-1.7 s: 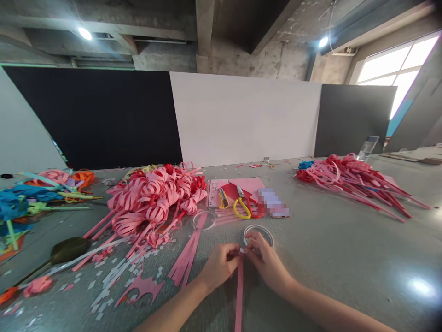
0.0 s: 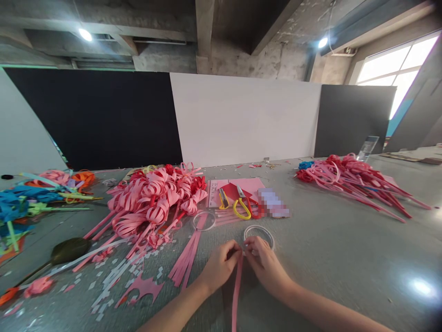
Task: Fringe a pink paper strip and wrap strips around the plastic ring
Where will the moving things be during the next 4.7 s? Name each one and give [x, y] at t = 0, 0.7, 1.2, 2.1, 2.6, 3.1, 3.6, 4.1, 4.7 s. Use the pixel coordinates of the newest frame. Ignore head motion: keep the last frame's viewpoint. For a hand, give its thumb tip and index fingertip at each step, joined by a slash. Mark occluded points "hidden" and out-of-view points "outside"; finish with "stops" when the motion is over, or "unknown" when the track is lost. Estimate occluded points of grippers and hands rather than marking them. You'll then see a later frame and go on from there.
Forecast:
pink paper strip: [236, 291] [238, 292] [240, 291] [242, 284] [240, 284] [240, 283] [244, 269] [234, 232] [231, 232]
white tape ring: [259, 238] [259, 238] [259, 240] [262, 242] [260, 241] [260, 244] [259, 252] [244, 279] [245, 282]
left hand: [241, 252]/[241, 260] [240, 253]/[239, 259] [240, 258]/[238, 263] [227, 236]/[222, 246] [229, 236]/[224, 246] [229, 238]/[226, 247] [220, 218]/[223, 225] [203, 203]/[202, 206] [209, 221]/[207, 226]
right hand: [250, 251]/[245, 247] [250, 253]/[248, 258] [249, 258]/[249, 265] [258, 256]/[238, 246] [256, 253]/[244, 231] [257, 254]/[249, 237] [252, 267]/[246, 269] [239, 319]/[235, 313] [255, 240]/[251, 237]

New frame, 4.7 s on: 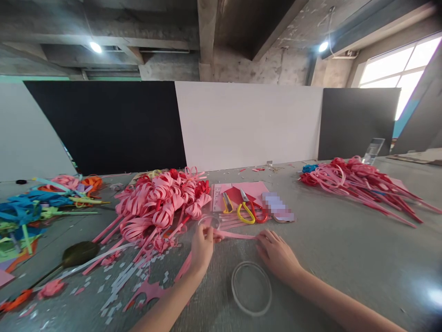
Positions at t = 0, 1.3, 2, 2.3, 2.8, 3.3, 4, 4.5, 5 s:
pink paper strip: [236, 236] [241, 229] [243, 227] [244, 225] [245, 223] [246, 225] [247, 224] [247, 225] [242, 224]
left hand: [214, 225]/[212, 230] [235, 249]/[234, 237] [245, 245]/[249, 236] [249, 241]/[251, 233] [244, 233]/[245, 228] [245, 237]/[245, 229] [246, 235]/[245, 226] [243, 230]/[243, 224] [256, 237]/[259, 230]
right hand: [260, 245]/[255, 241] [262, 238]/[261, 226] [263, 220]/[258, 220] [263, 218]/[256, 220] stops

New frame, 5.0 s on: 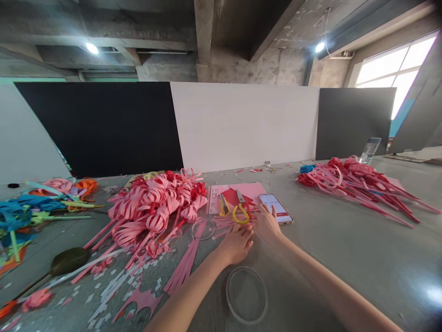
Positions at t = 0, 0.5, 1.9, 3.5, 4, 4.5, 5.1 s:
left hand: [252, 240]/[255, 233] [230, 239]/[236, 241] [231, 233]/[230, 231] [235, 222]/[237, 218] [232, 222]/[233, 219] [218, 224]/[221, 227] [188, 255]/[189, 255]
right hand: [258, 219]/[252, 220] [259, 219]/[252, 220] [257, 219]/[252, 220] [253, 214]/[249, 212] [254, 217]/[249, 214] [258, 221]/[254, 220] [220, 253]/[215, 252]

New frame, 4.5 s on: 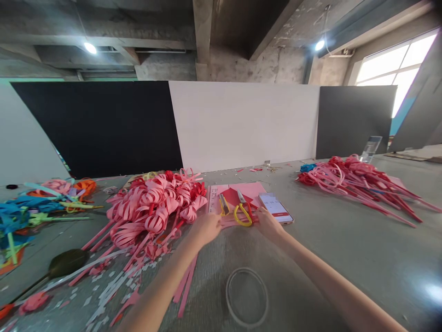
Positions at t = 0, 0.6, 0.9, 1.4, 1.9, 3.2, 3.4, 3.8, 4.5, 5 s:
white tape ring: [247, 297] [247, 297] [247, 297] [247, 297] [239, 303] [248, 244] [247, 245] [255, 247] [261, 244] [261, 244]
pink paper strip: hidden [190, 275] [190, 276] [206, 279] [223, 298] [254, 303] [254, 305] [255, 306] [259, 314] [259, 315]
left hand: [218, 225]/[221, 227] [187, 256]/[189, 256] [188, 259]/[191, 257] [189, 259]/[190, 256] [192, 255]/[192, 256] [236, 264]/[244, 250] [236, 263]/[241, 261] [234, 262]/[234, 256] [247, 288]/[254, 286] [246, 288]/[251, 290]
right hand: [259, 221]/[254, 220] [220, 255]/[215, 253] [198, 322]/[188, 284] outside/[210, 321] outside [250, 259]/[239, 252] [250, 260]/[239, 252] [250, 255]/[245, 260] stops

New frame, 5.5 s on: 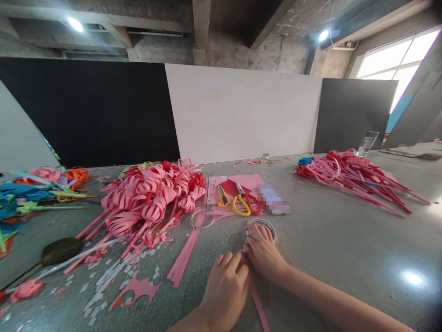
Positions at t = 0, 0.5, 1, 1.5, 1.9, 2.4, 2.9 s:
pink paper strip: [256, 298] [253, 296] [243, 295] [245, 294] [243, 293] [241, 294] [238, 290]
left hand: [242, 273]/[249, 276] [239, 264]/[245, 258] [236, 257]/[240, 263] [236, 257]/[242, 264] [236, 256]/[242, 265] [235, 255]/[236, 264] [229, 243]/[228, 254]
right hand: [248, 243]/[246, 248] [250, 242]/[245, 246] [246, 248]/[243, 254] [247, 254]/[239, 254] [247, 254]/[245, 260] [249, 260]/[246, 267] [255, 251]/[235, 243]

